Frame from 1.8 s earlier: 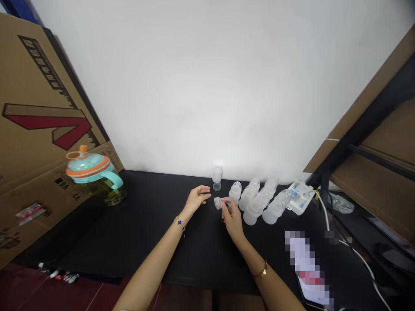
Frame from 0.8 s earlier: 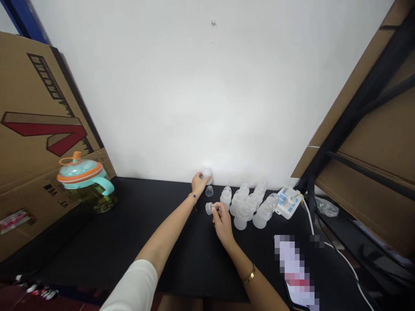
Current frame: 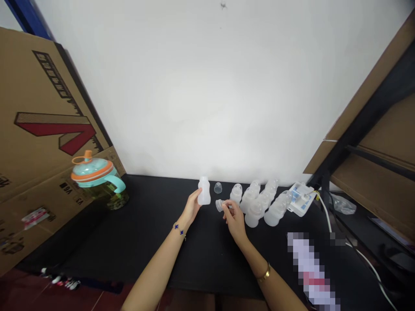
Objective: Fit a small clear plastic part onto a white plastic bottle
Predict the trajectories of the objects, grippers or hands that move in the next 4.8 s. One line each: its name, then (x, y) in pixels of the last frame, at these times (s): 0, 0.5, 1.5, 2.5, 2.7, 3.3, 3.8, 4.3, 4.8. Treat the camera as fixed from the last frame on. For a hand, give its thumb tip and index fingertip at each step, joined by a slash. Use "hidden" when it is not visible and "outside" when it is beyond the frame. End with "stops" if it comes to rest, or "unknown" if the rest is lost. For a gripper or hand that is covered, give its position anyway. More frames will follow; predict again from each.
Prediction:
white plastic bottle: (204, 191) (212, 198) (206, 196) (206, 196) (206, 196) (205, 196) (207, 197) (209, 199) (211, 202)
left hand: (202, 188)/(207, 189) (215, 200)/(215, 195) (210, 195)/(206, 192) (210, 196)/(207, 193) (207, 193)/(210, 195) (209, 196)/(205, 193) (210, 203)/(204, 195) (208, 205)/(207, 196) (207, 207)/(210, 197)
right hand: (223, 204)/(223, 206) (226, 203)/(225, 203) (225, 203)/(225, 205) (226, 203)/(227, 210) (226, 203)/(227, 211) (226, 203)/(229, 213) (227, 202)/(228, 210) (229, 202)/(227, 205) (228, 202)/(227, 203)

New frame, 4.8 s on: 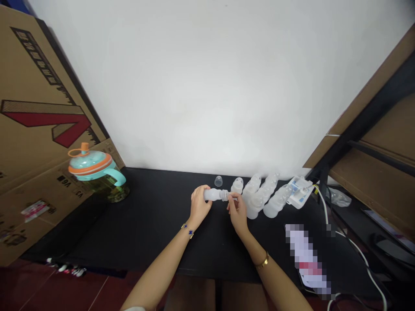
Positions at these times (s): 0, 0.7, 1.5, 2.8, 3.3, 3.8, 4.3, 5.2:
right hand: (229, 195)/(228, 196) (228, 197)/(226, 197) (229, 197)/(226, 196) (227, 195)/(227, 202) (229, 194)/(228, 207) (229, 193)/(230, 210) (231, 193)/(233, 215) (227, 196)/(227, 200)

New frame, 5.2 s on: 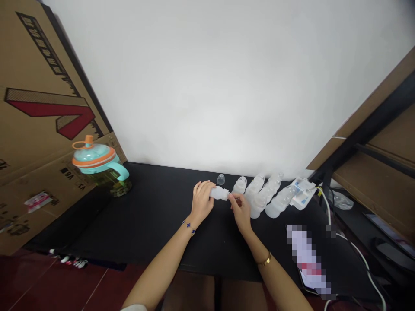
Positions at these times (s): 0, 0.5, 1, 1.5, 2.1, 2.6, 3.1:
white plastic bottle: (217, 193) (218, 194) (219, 195) (220, 196) (220, 201) stops
small clear plastic collar piece: (226, 194) (227, 196) (228, 197) (230, 198) (230, 201) stops
left hand: (208, 195)/(217, 188) (210, 195)/(219, 189) (210, 196)/(220, 193) (212, 197)/(221, 194) (217, 205)/(224, 195) (219, 205)/(224, 198) (216, 201)/(225, 195)
right hand: (230, 194)/(229, 199) (233, 194)/(233, 204) (234, 192)/(234, 204) (234, 192)/(235, 204) stops

